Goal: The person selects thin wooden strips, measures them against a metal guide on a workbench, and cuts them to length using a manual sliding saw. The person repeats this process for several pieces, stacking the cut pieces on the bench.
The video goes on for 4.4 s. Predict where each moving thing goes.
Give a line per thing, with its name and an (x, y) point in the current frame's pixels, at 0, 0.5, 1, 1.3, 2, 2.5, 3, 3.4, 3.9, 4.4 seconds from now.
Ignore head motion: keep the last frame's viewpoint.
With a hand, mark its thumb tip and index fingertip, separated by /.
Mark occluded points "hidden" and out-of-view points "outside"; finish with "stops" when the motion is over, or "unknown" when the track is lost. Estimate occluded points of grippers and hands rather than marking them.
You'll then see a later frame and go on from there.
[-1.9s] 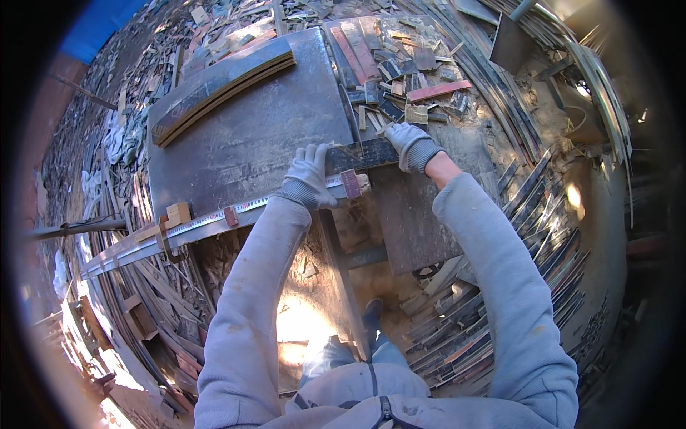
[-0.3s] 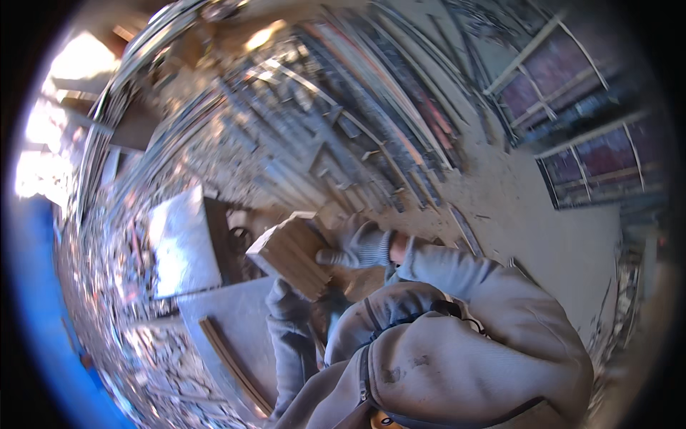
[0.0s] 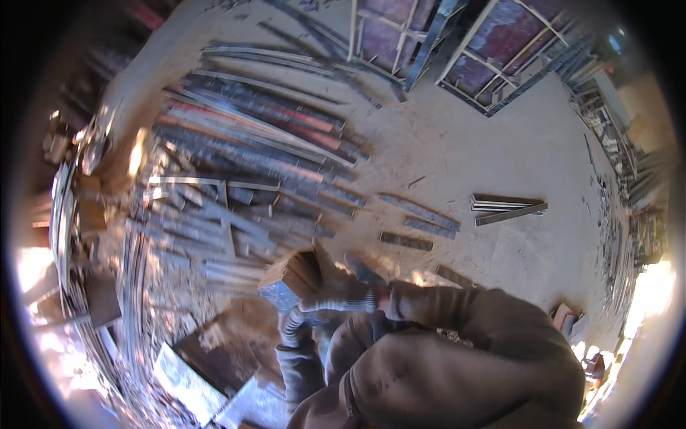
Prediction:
stack of short plywood offcuts: (290, 279) (396, 208) (443, 208) (361, 35) hidden hidden hidden hidden hidden hidden
short plywood piece: (399, 92) (399, 92) (399, 92) (399, 92) (399, 92) (393, 93) (373, 42) (354, 31) (333, 31) (377, 53)
left hand: (295, 312)/(297, 293) (395, 210)/(392, 201) (344, 200)/(344, 188) (307, 185)/(297, 189) (421, 106)/(420, 108) (431, 92)/(429, 90) (429, 94)/(426, 99) (406, 99)/(404, 103) (381, 105)/(381, 111) (383, 97)/(382, 106)
right hand: (301, 304)/(310, 243) (401, 205)/(400, 189) (413, 141)/(401, 147) (369, 21)/(358, 23) (410, 114)/(419, 116) (391, 103)/(398, 104) (387, 48)/(378, 51) (370, 32)/(368, 36) (354, 31)/(357, 28) (374, 57)/(381, 61)

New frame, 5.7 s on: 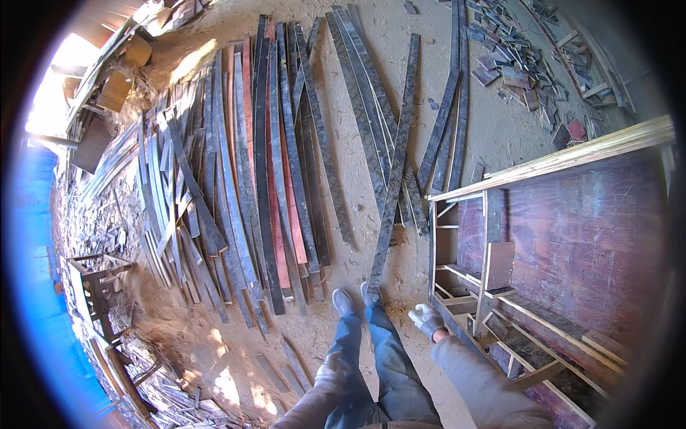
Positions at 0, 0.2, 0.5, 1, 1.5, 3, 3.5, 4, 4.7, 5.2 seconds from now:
long dark plywood strip: (399, 156) (399, 156) (399, 156) (404, 162) (391, 135) (356, 100) stops
long dark plywood strip: (452, 91) (452, 91) (452, 91) (452, 91) (452, 91) (419, 140) (395, 153) (378, 185) hidden outside
medium-length dark plywood strip: (438, 129) (438, 129) (438, 129) (438, 129) (438, 129) (452, 125) (426, 137) (386, 204) (415, 300) (195, 260)
left hand: (337, 361)/(339, 356) (335, 356)/(340, 346) (329, 316)/(333, 308) (349, 281)/(350, 271) (351, 283)/(353, 277) (338, 278)/(337, 272) (334, 278)/(333, 271) (366, 299)/(349, 275) outside outside
right hand: (409, 312)/(417, 310) (391, 304)/(408, 296) (370, 280)/(396, 271) (387, 244)/(401, 240) (407, 203)/(428, 199) (437, 171)/(452, 174) (411, 175)/(416, 178) (354, 295)/(351, 295) (403, 328)/(409, 335) (277, 372)/(287, 363)

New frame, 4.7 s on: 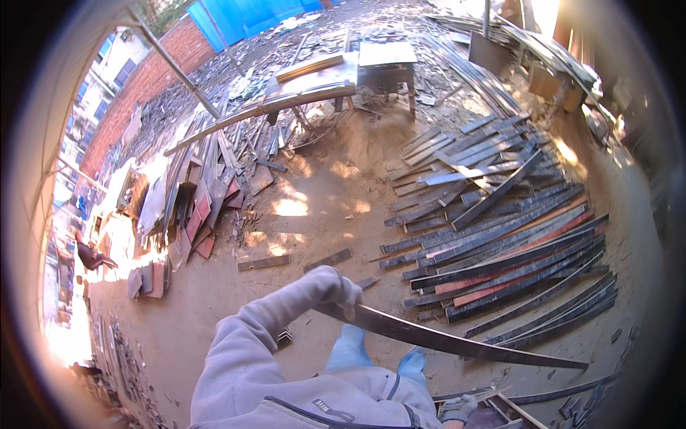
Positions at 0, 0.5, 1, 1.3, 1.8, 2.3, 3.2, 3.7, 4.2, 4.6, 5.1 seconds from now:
long dark plywood strip: (450, 343) (327, 209) (344, 163) (324, 90) (295, 35) (310, 20) (372, 55) (379, 57) (386, 59) (396, 56) (326, 40)
medium-length dark plywood strip: (472, 395) (508, 242) (446, 157) (437, 129) (428, 100) (356, 77) (321, 69) (312, 70) stops
left hand: (348, 319)/(355, 315) (260, 187)/(264, 184) (264, 123)/(267, 119) (287, 98)/(290, 91) (309, 56)/(312, 54) (309, 44)/(320, 46) (331, 49)/(333, 41) (396, 94)/(393, 104) (418, 93)/(417, 92) (407, 52)/(415, 61) (303, 56)/(306, 57)
right hand: (466, 394)/(461, 399) (440, 315)/(453, 326) (411, 207)/(422, 210) (415, 156)/(426, 159) (398, 154)/(413, 130) (327, 77)/(336, 69) (352, 57)/(355, 56) unknown

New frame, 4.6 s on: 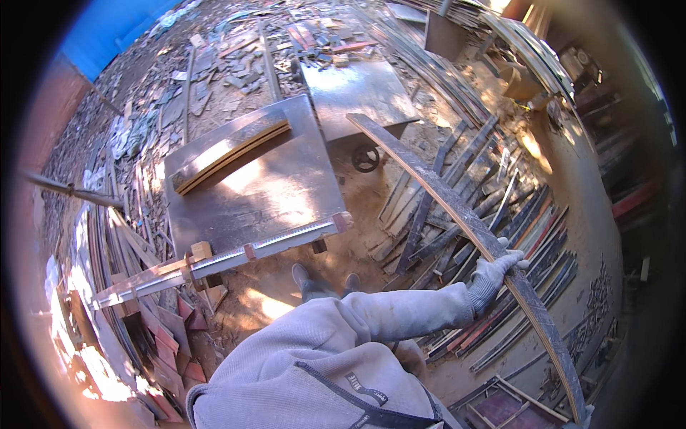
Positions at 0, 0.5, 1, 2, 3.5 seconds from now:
long dark plywood strip: (482, 236) (375, 229) (263, 209) (350, 200) (354, 215)
left hand: (513, 252)/(505, 241) (216, 156)/(222, 152) (143, 211)/(138, 212) (212, 222)/(209, 210) (244, 244)/(249, 229)
right hand: (601, 403)/(606, 395) (623, 306)/(626, 295) (575, 185)/(573, 178) (507, 159)/(501, 159) (479, 181)/(480, 170)

